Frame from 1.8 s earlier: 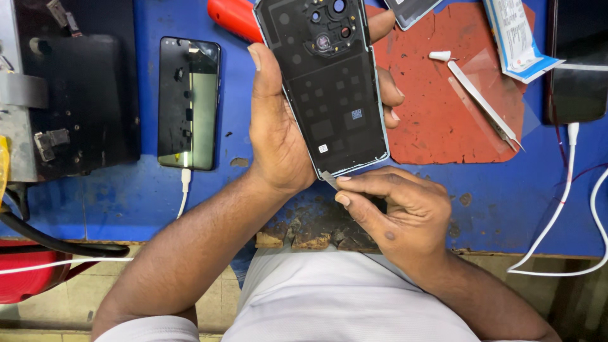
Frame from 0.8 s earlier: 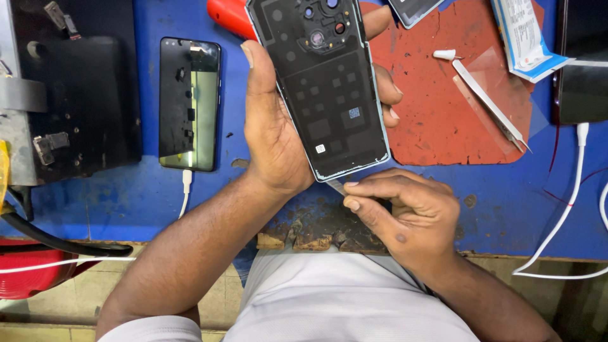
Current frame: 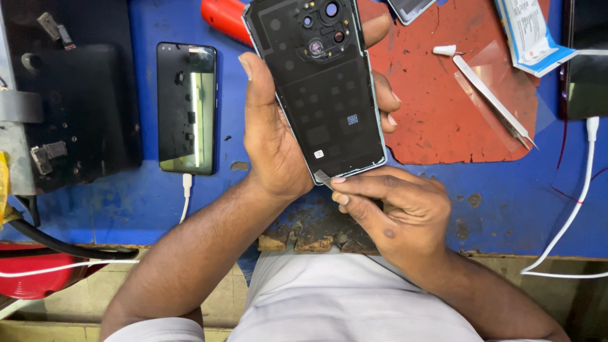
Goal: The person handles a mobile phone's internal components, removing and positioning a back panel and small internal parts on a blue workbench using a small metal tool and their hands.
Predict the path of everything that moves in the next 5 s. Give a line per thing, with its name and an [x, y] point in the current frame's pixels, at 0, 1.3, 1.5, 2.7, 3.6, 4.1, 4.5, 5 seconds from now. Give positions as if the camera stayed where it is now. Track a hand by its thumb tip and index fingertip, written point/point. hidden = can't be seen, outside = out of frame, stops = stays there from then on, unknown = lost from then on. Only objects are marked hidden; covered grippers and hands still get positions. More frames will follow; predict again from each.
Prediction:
light blue phone back panel with black inner side: [317, 87] [397, 153] [396, 159] [432, 132] [431, 107] [423, 98] stops
small flat metal blade: [327, 180] [461, 74] [452, 75] [470, 96] hidden hidden [467, 152] [467, 152]
left hand: [231, 64]/[364, 46] [373, 95]/[445, 136] [377, 101]/[447, 145] [423, 148]/[448, 95] [424, 164]/[453, 40] [426, 159]/[467, 40] [424, 152]/[465, 42] [423, 155]/[462, 40]
right hand: [342, 194]/[338, 179] [485, 86]/[501, 75] [471, 78]/[477, 69] [457, 106]/[490, 101] [517, 104]/[518, 95] [485, 137]/[525, 110] [483, 137]/[530, 107] [475, 137]/[546, 115]

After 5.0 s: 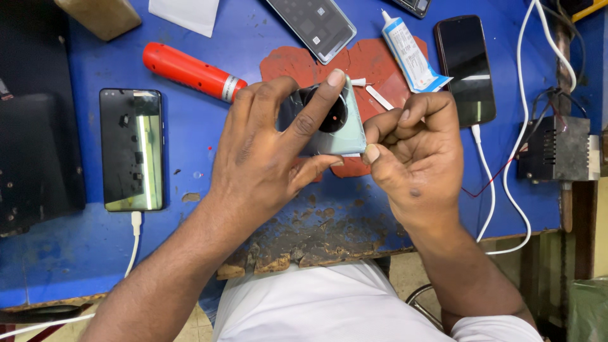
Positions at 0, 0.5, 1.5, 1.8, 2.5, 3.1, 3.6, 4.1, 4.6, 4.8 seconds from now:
light blue phone back panel with black inner side: [328, 123] [335, 127] [327, 119] [327, 121] [308, 162] [305, 152] [310, 148] [317, 155] stops
left hand: [339, 168]/[338, 81] [349, 179]/[341, 81] [342, 159]/[322, 68] [345, 166]/[321, 69] [326, 147]/[302, 108] [317, 136]/[295, 118] [323, 140]/[301, 127] [323, 138]/[326, 113] [314, 131]/[319, 110] [314, 131]/[319, 114]
right hand: [369, 147]/[407, 126] [372, 146]/[407, 127] [356, 139]/[396, 110] [357, 137]/[398, 115] [356, 143]/[378, 111] [336, 133]/[379, 114] [337, 127]/[375, 111] [341, 121]/[378, 117] [340, 123]/[382, 116] [337, 124]/[377, 116]

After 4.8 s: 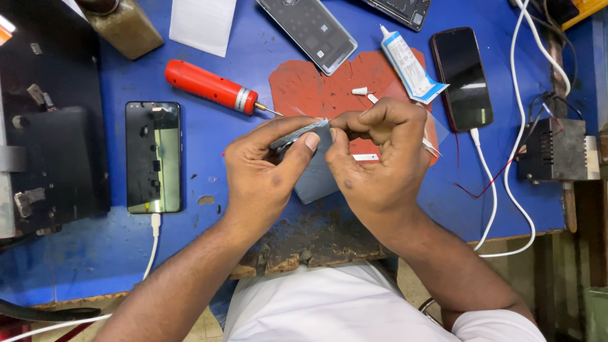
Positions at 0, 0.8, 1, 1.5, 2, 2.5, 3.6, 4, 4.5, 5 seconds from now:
left hand: [312, 138]/[316, 123] [314, 143]/[320, 124] [313, 143]/[319, 125] [313, 144]/[320, 126] [307, 143]/[313, 125] [313, 144]/[320, 126] [296, 135]/[301, 120] [301, 137]/[307, 118] [308, 141]/[313, 121] [309, 143]/[314, 123]
right hand: [333, 132]/[366, 122] [333, 129]/[363, 127] [334, 128]/[365, 129] [334, 127]/[370, 120] [341, 134]/[375, 117] [342, 128]/[369, 106] [352, 141]/[345, 130] [339, 137]/[343, 116] [331, 137]/[355, 105] [337, 126]/[366, 108]

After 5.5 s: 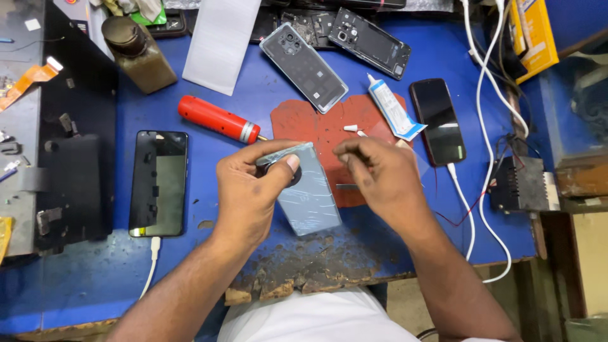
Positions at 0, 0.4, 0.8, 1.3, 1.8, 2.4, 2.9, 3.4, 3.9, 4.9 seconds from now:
left hand: [295, 160]/[299, 146] [298, 159]/[301, 143] [303, 164]/[305, 150] [300, 162]/[304, 146] [302, 164]/[304, 148] [300, 164]/[305, 148] [295, 162]/[299, 146] [297, 166]/[301, 152] [307, 167]/[307, 155] [308, 165]/[308, 154]
right hand: [351, 156]/[344, 149] [334, 164]/[347, 144] [325, 161]/[351, 136] [339, 151]/[362, 127] [322, 159]/[351, 136] [344, 145]/[370, 123] [344, 148]/[353, 134] [348, 163]/[352, 148] [331, 164]/[359, 140] [330, 160]/[360, 148]

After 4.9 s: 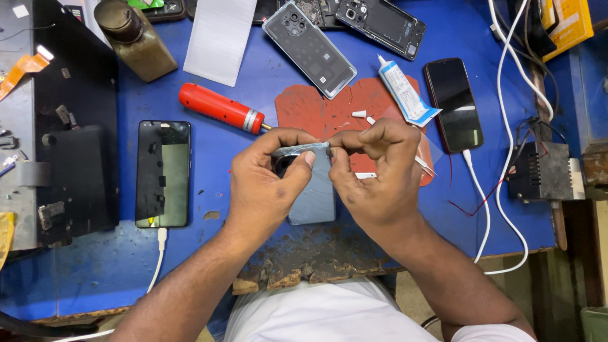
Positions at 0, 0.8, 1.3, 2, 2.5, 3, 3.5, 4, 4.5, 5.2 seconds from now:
light blue phone back panel with black inner side: [309, 183] [309, 188] [308, 193] [307, 190] [303, 195] [302, 196] [307, 183] stops
left hand: [311, 155]/[312, 143] [313, 162]/[317, 152] [311, 163]/[315, 156] [311, 164]/[315, 154] [313, 163]/[315, 150] [303, 160]/[306, 151] [307, 155]/[308, 145] [310, 157]/[312, 146] [311, 157]/[313, 144] [299, 150]/[300, 138]
right hand: [335, 150]/[367, 137] [337, 153]/[368, 124] [361, 141]/[382, 115] [332, 161]/[359, 139] [334, 155]/[363, 138] [370, 146]/[373, 137] [343, 159]/[345, 131] [335, 157]/[352, 125] [334, 158]/[357, 128] [366, 146]/[367, 135]

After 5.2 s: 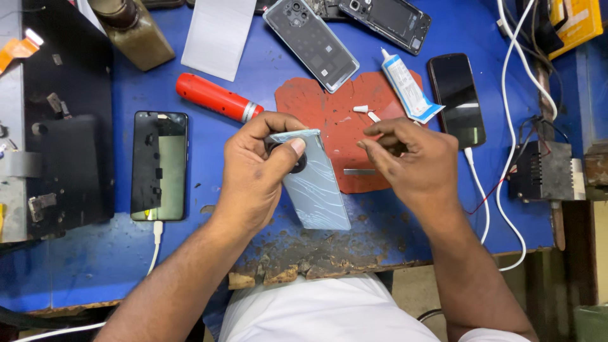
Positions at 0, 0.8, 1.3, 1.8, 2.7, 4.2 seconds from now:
light blue phone back panel with black inner side: [312, 179] [313, 187] [309, 191] [309, 204] [266, 119] [273, 122]
left hand: [301, 143]/[302, 130] [317, 155]/[319, 144] [313, 156]/[315, 146] [310, 152]/[314, 137] [268, 105]/[250, 72] [269, 106]/[238, 71]
right hand: [369, 140]/[370, 129] [342, 147]/[337, 148] [338, 153]/[335, 153] [342, 155]/[344, 134] [492, 113]/[453, 124] [572, 209]/[505, 209]

